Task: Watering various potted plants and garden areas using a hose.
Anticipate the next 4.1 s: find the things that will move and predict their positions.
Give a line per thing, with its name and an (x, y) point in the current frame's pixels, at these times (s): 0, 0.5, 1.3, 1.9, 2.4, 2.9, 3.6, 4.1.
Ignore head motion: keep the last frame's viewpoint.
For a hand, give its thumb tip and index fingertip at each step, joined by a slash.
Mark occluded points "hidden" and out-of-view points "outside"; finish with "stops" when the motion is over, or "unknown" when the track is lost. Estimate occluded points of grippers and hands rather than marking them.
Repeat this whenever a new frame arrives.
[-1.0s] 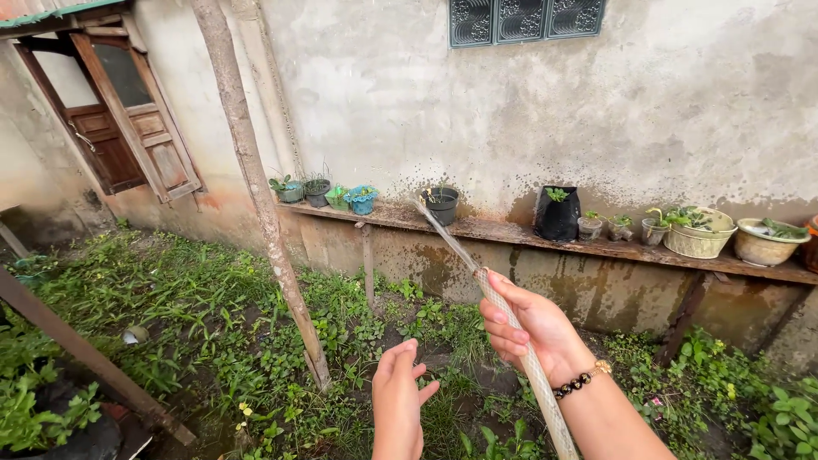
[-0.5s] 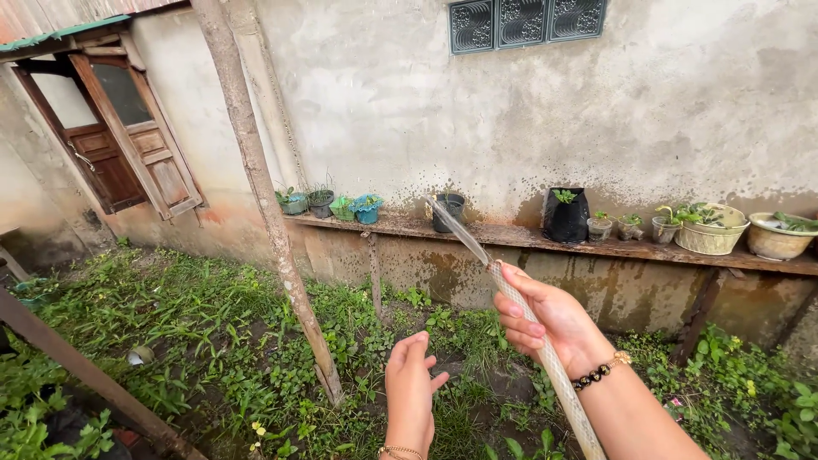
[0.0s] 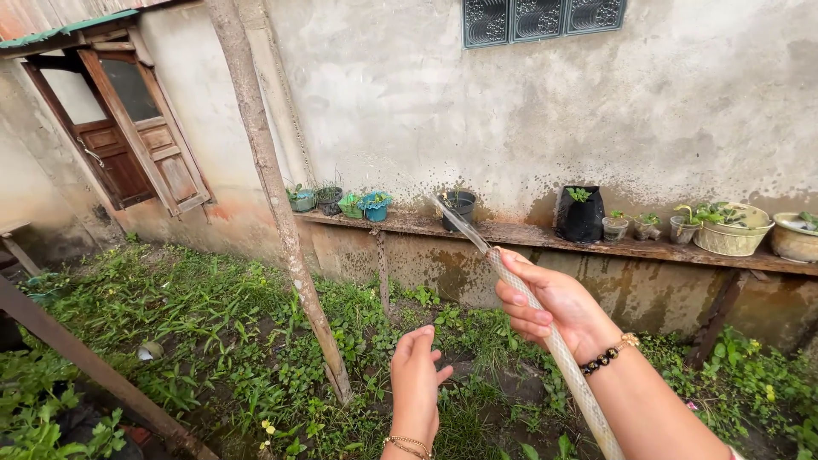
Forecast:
translucent white garden hose: (555, 344) (549, 331) (545, 306) (538, 326) (532, 339) (532, 342) (534, 333) (532, 329)
left hand: (426, 332)/(434, 332) (417, 319)/(425, 319) (381, 267)/(374, 261) (518, 324)/(532, 339) (536, 344)/(542, 359) (461, 308)/(441, 302) (422, 291)/(398, 285) (417, 287)/(393, 283)
right hand: (510, 256)/(503, 260) (497, 246)/(493, 250) (491, 222)/(490, 228) (496, 240)/(485, 238) (492, 259)/(491, 263) (499, 262)/(497, 263) (496, 245)/(494, 247) (489, 243)/(488, 245)

